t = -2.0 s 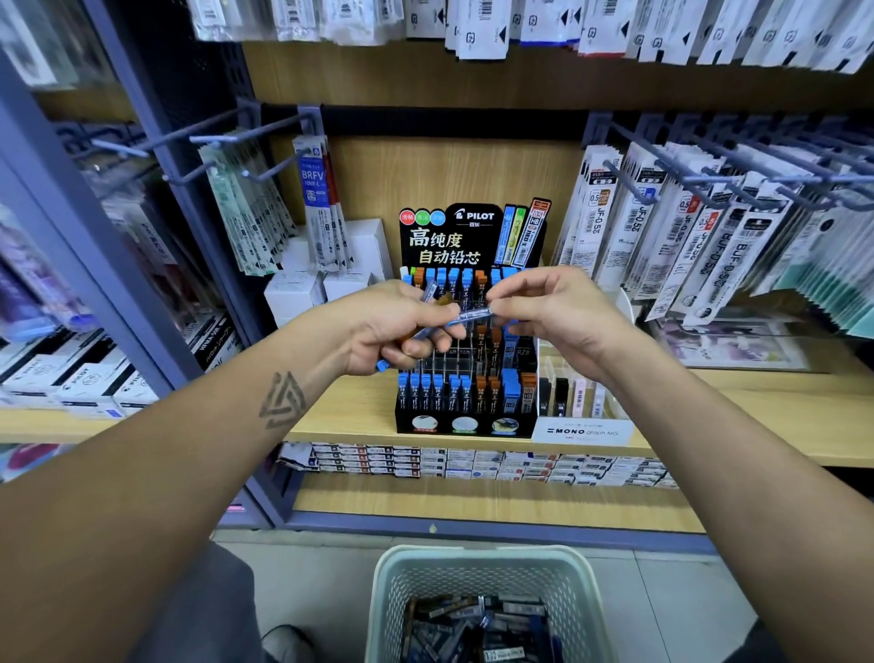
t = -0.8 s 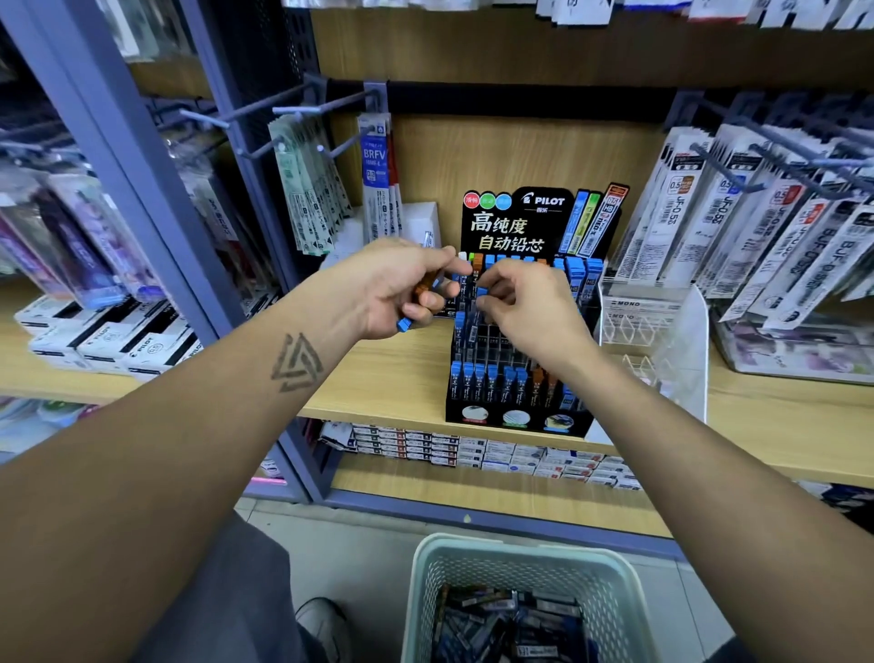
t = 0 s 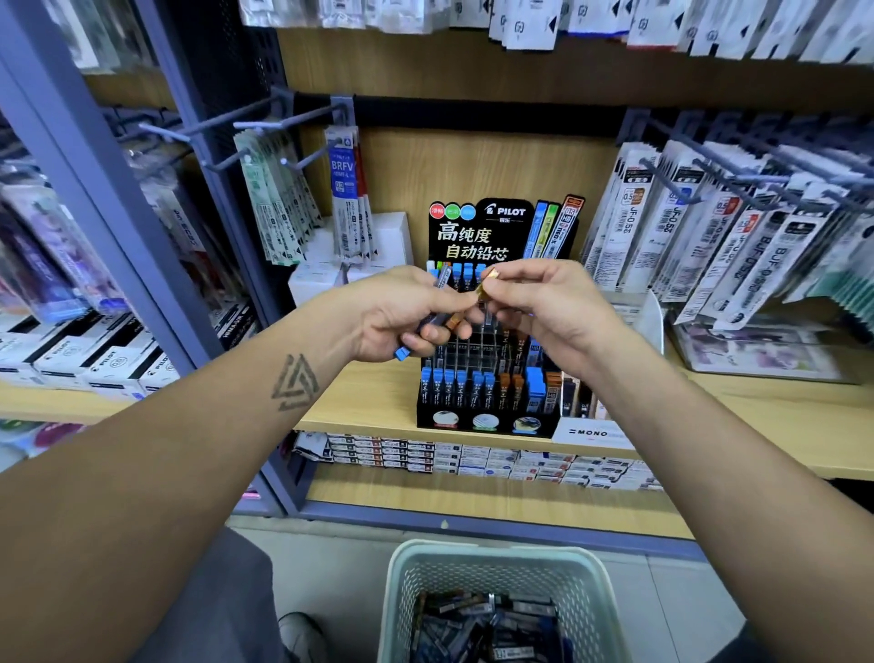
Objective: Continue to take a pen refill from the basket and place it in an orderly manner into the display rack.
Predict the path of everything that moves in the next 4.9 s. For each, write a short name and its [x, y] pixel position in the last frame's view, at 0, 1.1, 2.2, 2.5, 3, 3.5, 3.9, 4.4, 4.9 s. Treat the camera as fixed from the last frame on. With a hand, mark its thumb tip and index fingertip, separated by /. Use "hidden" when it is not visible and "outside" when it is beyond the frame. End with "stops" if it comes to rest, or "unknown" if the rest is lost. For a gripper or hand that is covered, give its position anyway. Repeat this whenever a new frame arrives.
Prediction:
orange-capped lead refill tube: [464, 308] [512, 307] [507, 330] [506, 338] hidden hidden hidden hidden hidden
blue-capped lead refill tube: [415, 340] hidden [457, 331] [459, 327] [496, 332] [487, 309] [475, 292] [472, 288] [456, 314]
blue-capped lead refill tube: [442, 279] [468, 259] [463, 280] [471, 280] [496, 292] [480, 270] [415, 257] [413, 263] [417, 269]
left hand: [472, 306]/[477, 326] [502, 307]/[495, 284] [468, 314]/[485, 304] [479, 314]/[491, 302] [500, 321]/[516, 315] [475, 299]/[493, 293] [419, 283]/[430, 282] [414, 293]/[428, 292] [422, 301]/[426, 301]
right hand: [489, 292]/[486, 281] [514, 331]/[501, 288] [504, 319]/[503, 313] [507, 319]/[501, 319] [527, 311]/[526, 298] [497, 341]/[497, 303] [480, 324]/[468, 253] [468, 281]/[465, 279] [457, 301]/[456, 293]

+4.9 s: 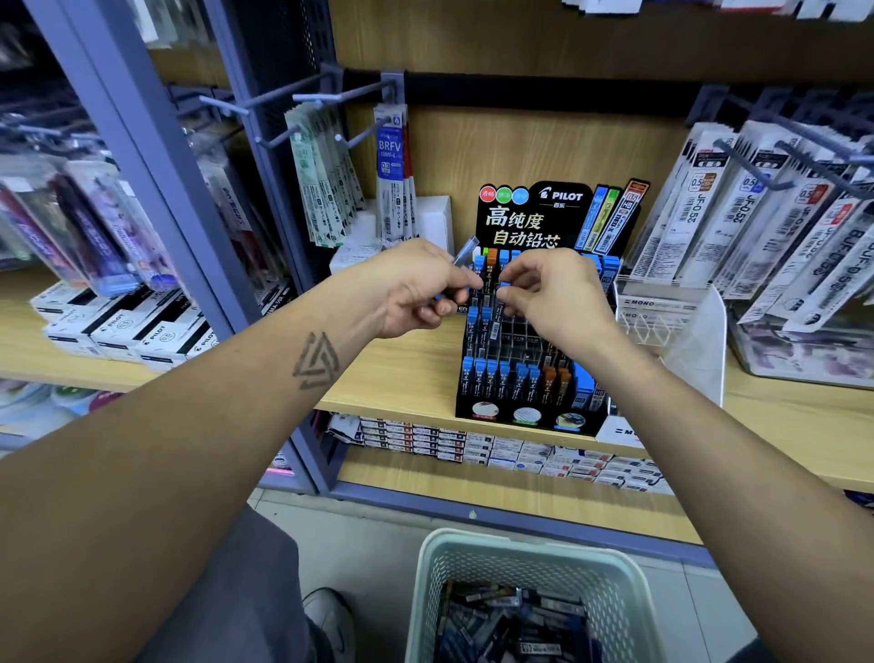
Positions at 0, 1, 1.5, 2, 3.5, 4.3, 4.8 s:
blue-capped lead refill tube: [500, 303] hidden hidden hidden hidden [498, 334] [498, 334]
blue-capped lead refill tube: [462, 256] [503, 290] [519, 294] [514, 314] hidden hidden hidden
left hand: [466, 288]/[469, 289] [482, 293]/[490, 290] [514, 293]/[507, 266] [470, 315]/[486, 306] [467, 331]/[496, 303] outside/[478, 650] outside/[478, 608]
right hand: [501, 290]/[501, 282] [523, 301]/[519, 290] [519, 321]/[512, 279] [513, 296]/[512, 282] [579, 324]/[544, 313] outside/[546, 604] outside/[542, 598]

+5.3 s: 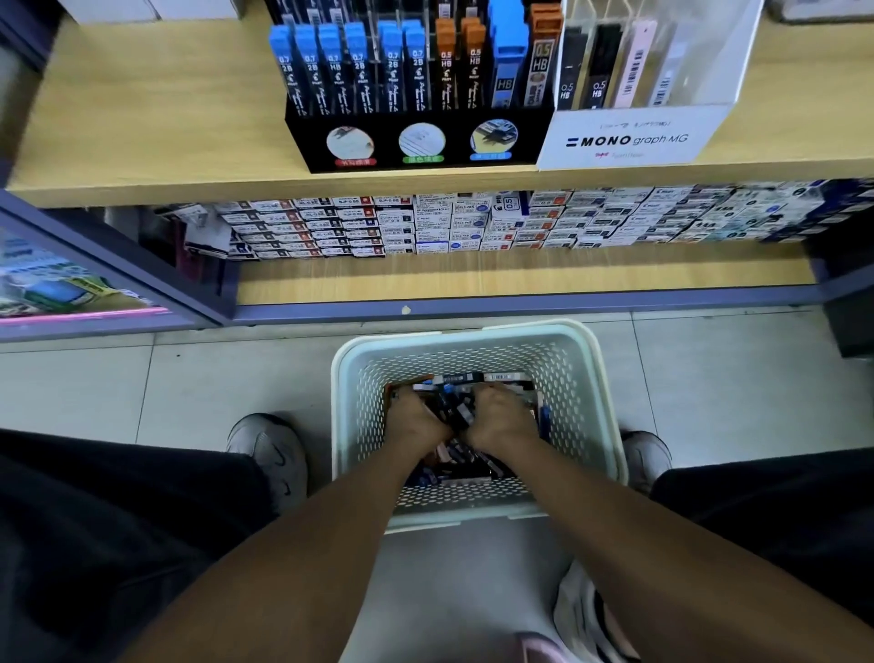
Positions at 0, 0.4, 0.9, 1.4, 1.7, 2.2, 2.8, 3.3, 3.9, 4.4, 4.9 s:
bunch of lead refill cases: hidden [446, 403] [442, 392] [452, 400] [455, 405] [461, 412] [487, 263] outside outside outside outside
black lead refill case: hidden hidden hidden hidden hidden [495, 408] [646, 267] outside outside outside outside
wide orange-capped lead case: hidden hidden [448, 382] [445, 381] [450, 388] [459, 388] [508, 200] outside outside outside outside
left hand: [454, 430]/[432, 415] [445, 411]/[425, 408] [466, 388]/[453, 402] [481, 420]/[473, 417] [488, 431]/[479, 416] [488, 426]/[480, 425] [547, 289]/[521, 281] outside outside outside outside
right hand: [471, 426]/[476, 405] [465, 418]/[470, 413] [451, 439]/[442, 414] [473, 407]/[462, 390] [475, 421]/[468, 398] [506, 402]/[492, 381] [616, 223]/[587, 189] outside outside outside outside

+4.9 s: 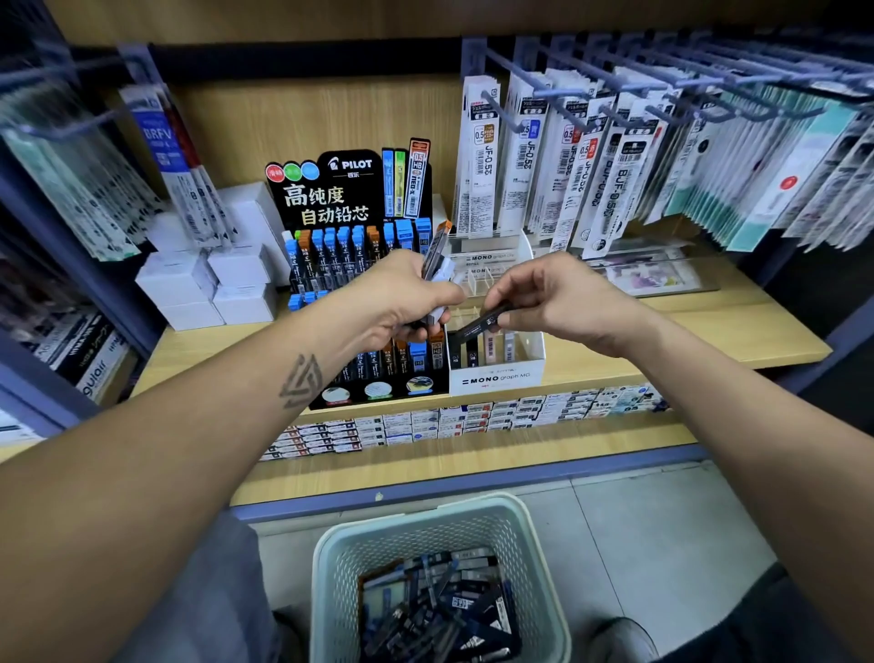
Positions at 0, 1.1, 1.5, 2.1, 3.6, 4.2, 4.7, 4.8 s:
bunch of lead refill cases: [436, 284] [435, 280] [431, 278] [461, 312] [375, 255] [397, 271] [430, 292] [439, 290]
black lead refill case: [478, 325] [457, 340] [453, 351] hidden [454, 351] stops
wide orange-capped lead case: [436, 250] [435, 243] [430, 242] [465, 277] [440, 329] [435, 346] hidden hidden
left hand: [463, 296]/[443, 289] [460, 289]/[448, 289] [461, 288]/[445, 284] [493, 331]/[483, 328] [408, 265]/[395, 262] [425, 282]/[409, 272] [477, 294]/[471, 301] [488, 288]/[484, 297]
right hand: [505, 329]/[490, 313] [464, 335]/[451, 322] [465, 345]/[447, 339] [478, 274]/[477, 260] [440, 303]/[432, 292] [430, 351]/[427, 345] [474, 286]/[463, 278] [488, 289]/[478, 275]

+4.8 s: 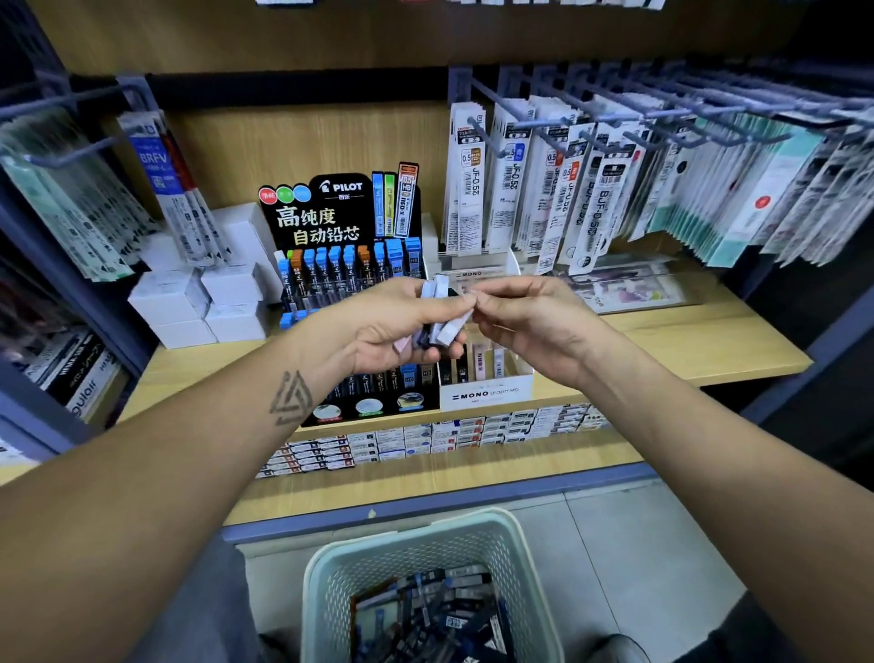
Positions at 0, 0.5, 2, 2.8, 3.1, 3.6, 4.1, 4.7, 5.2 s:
bunch of lead refill cases: [430, 308] [445, 302] [441, 296] [451, 317] [443, 312] [430, 291] [428, 290] [438, 295] [451, 294]
white lead refill case: [455, 324] [484, 312] [501, 358] stops
pale blue lead refill case: hidden hidden hidden [451, 307] [481, 322] [503, 286] [481, 301] [488, 302] [525, 343]
left hand: [477, 305]/[475, 314] [487, 303]/[486, 309] [474, 303]/[465, 302] [494, 335]/[484, 335] [483, 318]/[486, 325] [467, 296]/[466, 302] [461, 304]/[449, 306] [469, 311]/[449, 299] [475, 311]/[465, 304]
right hand: [478, 306]/[469, 292] [499, 310]/[496, 297] [506, 351]/[501, 346] [471, 315]/[471, 299] [500, 321]/[486, 291] [496, 283]/[490, 283] [506, 310]/[497, 295] [514, 304]/[511, 294] [531, 326]/[521, 321]

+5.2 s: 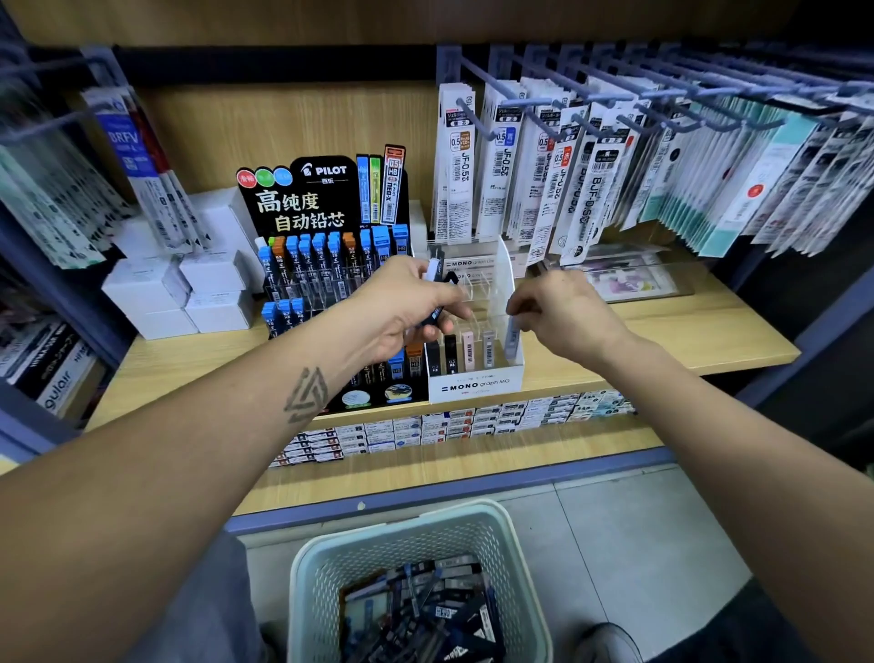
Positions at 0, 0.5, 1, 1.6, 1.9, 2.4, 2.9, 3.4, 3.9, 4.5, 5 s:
bunch of lead refill cases: [436, 284] [438, 289] [443, 303] [428, 305] [434, 303] [414, 280] [395, 274] [400, 273] [414, 277] [419, 277] [394, 257]
dark labelled lead refill case: hidden hidden hidden [466, 305] [473, 322] [452, 287] [468, 296] [456, 325] [456, 300] [461, 299] [447, 279]
left hand: [461, 302]/[450, 295] [462, 311]/[453, 301] [475, 319]/[468, 315] [471, 288]/[475, 318] [471, 319]/[466, 313] [455, 295]/[444, 286] [430, 291]/[427, 288] [431, 293]/[426, 287] [445, 303]/[444, 297] [451, 310]/[446, 304] [431, 283]/[426, 279]
right hand: [519, 318]/[508, 313] [513, 329]/[497, 325] [497, 305]/[488, 300] [480, 297]/[472, 281] [473, 301]/[462, 282] [459, 325]/[459, 301] [485, 287]/[482, 273] [473, 309]/[468, 296] [474, 298]/[461, 278] [462, 294]/[447, 269] [468, 290]/[464, 276]

